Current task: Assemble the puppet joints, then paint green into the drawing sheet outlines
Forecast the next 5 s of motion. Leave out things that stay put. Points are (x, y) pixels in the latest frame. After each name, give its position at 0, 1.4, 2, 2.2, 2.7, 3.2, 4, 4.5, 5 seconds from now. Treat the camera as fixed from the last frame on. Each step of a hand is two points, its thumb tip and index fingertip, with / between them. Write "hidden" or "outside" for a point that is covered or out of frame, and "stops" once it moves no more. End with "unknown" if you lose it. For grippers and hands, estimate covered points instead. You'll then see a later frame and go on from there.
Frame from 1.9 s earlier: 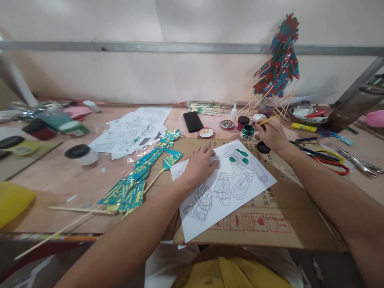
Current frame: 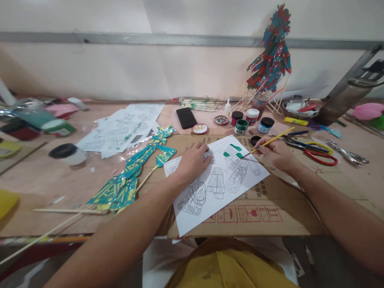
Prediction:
yellow paintbrush: (268, 142) (269, 144) (269, 144) (268, 145) (278, 139) (262, 144) (267, 147) (272, 146) (272, 146)
right hand: (256, 148)/(256, 151) (256, 148)/(256, 155) (254, 150)/(252, 153) (253, 151)/(251, 153) (258, 141)/(258, 144) (247, 146)/(246, 151) (251, 148)/(249, 150) (254, 147)/(252, 149) (255, 147)/(253, 149)

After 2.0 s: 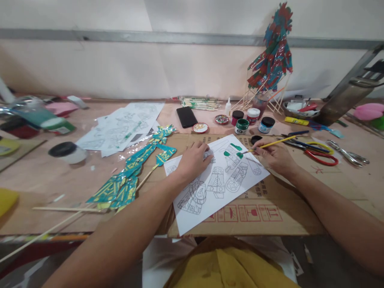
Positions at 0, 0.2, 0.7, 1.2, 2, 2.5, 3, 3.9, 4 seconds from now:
yellow paintbrush: (270, 144) (269, 145) (279, 138) (263, 144) (268, 147) (273, 146) (273, 145) (287, 132) (284, 120)
right hand: (254, 149)/(252, 153) (253, 150)/(251, 153) (259, 140)/(258, 144) (248, 146)/(246, 150) (252, 147)/(250, 150) (255, 146)/(253, 149) (256, 146)/(253, 148) (268, 131)/(265, 134) (266, 121)/(264, 124)

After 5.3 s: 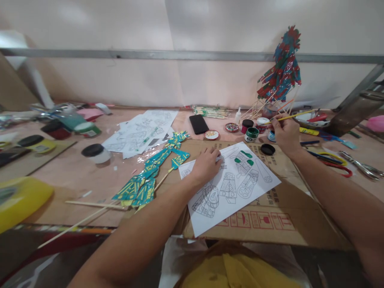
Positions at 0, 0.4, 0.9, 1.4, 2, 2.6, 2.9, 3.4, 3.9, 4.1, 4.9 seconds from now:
yellow paintbrush: (284, 118) (289, 138) (284, 145) (284, 147) (284, 147) (278, 150) (275, 152) (269, 155) (263, 157) stops
right hand: (272, 119)/(270, 123) (272, 137)/(272, 140) (269, 145)/(268, 149) (267, 149)/(265, 153) (268, 148)/(266, 152) (263, 152)/(261, 156) (261, 154)/(260, 160) (255, 159)/(254, 162) (251, 161)/(249, 164) stops

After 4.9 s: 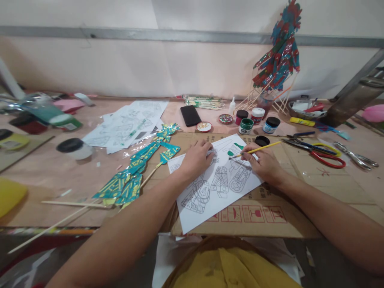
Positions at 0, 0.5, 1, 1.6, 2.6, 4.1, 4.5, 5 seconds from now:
right hand: (243, 154)/(242, 158) (242, 153)/(241, 157) (244, 154)/(244, 161) (241, 154)/(241, 159) (243, 154)/(242, 159) (246, 157)/(246, 164) (246, 159)/(246, 165) (243, 159)/(242, 164)

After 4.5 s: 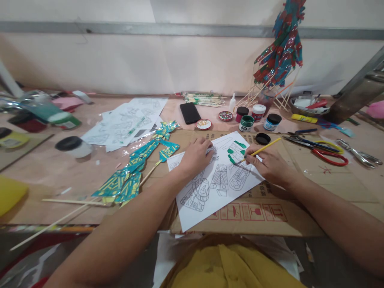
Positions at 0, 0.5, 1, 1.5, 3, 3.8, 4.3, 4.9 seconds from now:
yellow paintbrush: (257, 152) (256, 152) (304, 118) (297, 109) (285, 125) (262, 153) stops
right hand: (247, 157)/(246, 163) (243, 156)/(242, 162) (281, 119)/(277, 122) (285, 110)/(283, 112) (261, 129)/(262, 133) (249, 157)/(247, 162) (249, 157)/(248, 163) (249, 160)/(250, 166)

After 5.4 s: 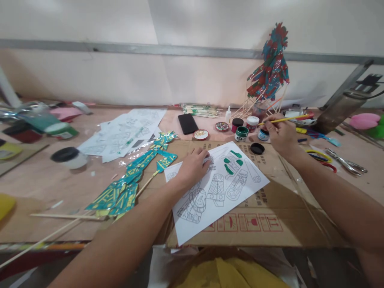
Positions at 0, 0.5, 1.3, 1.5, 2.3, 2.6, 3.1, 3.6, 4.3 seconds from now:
yellow paintbrush: (282, 120) (252, 126) (259, 154) (257, 161) (255, 165) (255, 166) (249, 163) (254, 167) (257, 169)
right hand: (265, 123)/(263, 127) (247, 129)/(248, 133) (246, 156)/(247, 159) (242, 166)/(242, 170) (241, 169)/(240, 174) (241, 170)/(240, 175) (236, 166)/(235, 170) (240, 171)/(239, 176) (244, 173)/(242, 177)

